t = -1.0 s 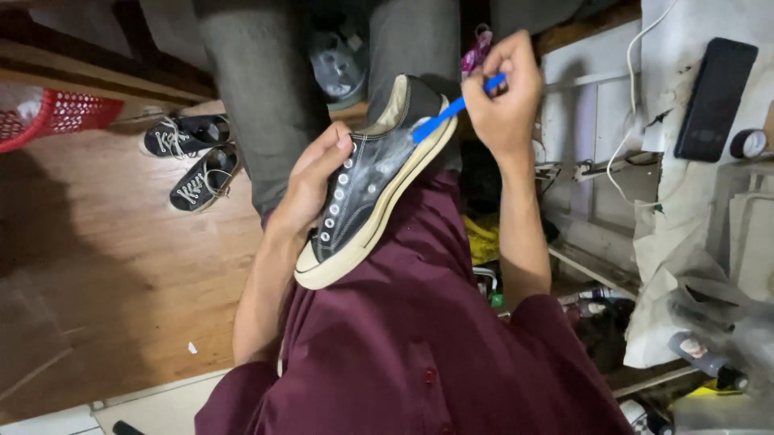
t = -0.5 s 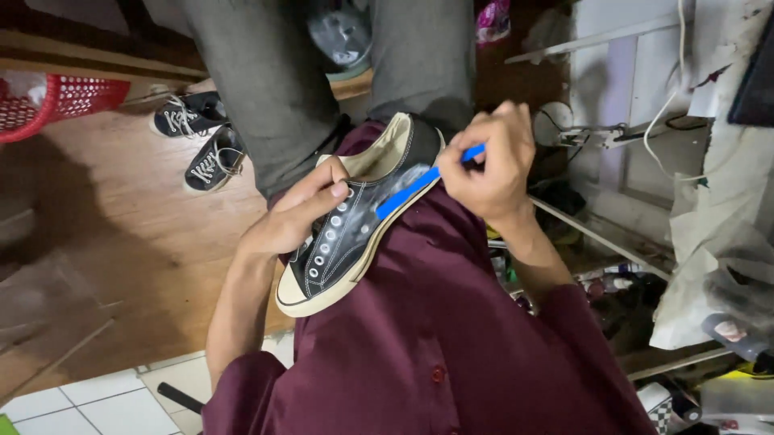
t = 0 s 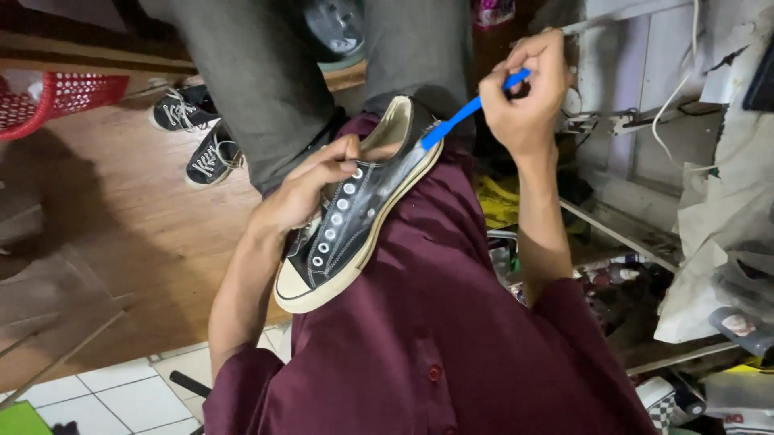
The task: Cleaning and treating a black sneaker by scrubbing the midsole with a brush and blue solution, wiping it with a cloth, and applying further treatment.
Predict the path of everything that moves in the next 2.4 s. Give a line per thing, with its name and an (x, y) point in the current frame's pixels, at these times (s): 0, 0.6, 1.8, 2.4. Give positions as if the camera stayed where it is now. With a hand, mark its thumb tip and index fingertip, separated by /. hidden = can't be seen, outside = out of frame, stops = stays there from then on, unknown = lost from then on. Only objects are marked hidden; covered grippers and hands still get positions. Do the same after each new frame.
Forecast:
black canvas sneaker without laces: (358, 208) (357, 211) (344, 218) (334, 223)
blue toothbrush: (472, 109) (459, 134) (396, 187) (369, 206)
left hand: (351, 169)/(337, 168) (371, 225)/(412, 152) (357, 147)/(380, 152) (347, 162)/(393, 154)
right hand: (504, 62)/(516, 67) (485, 92)/(496, 92) (437, 145)/(437, 165) (403, 166)/(405, 174)

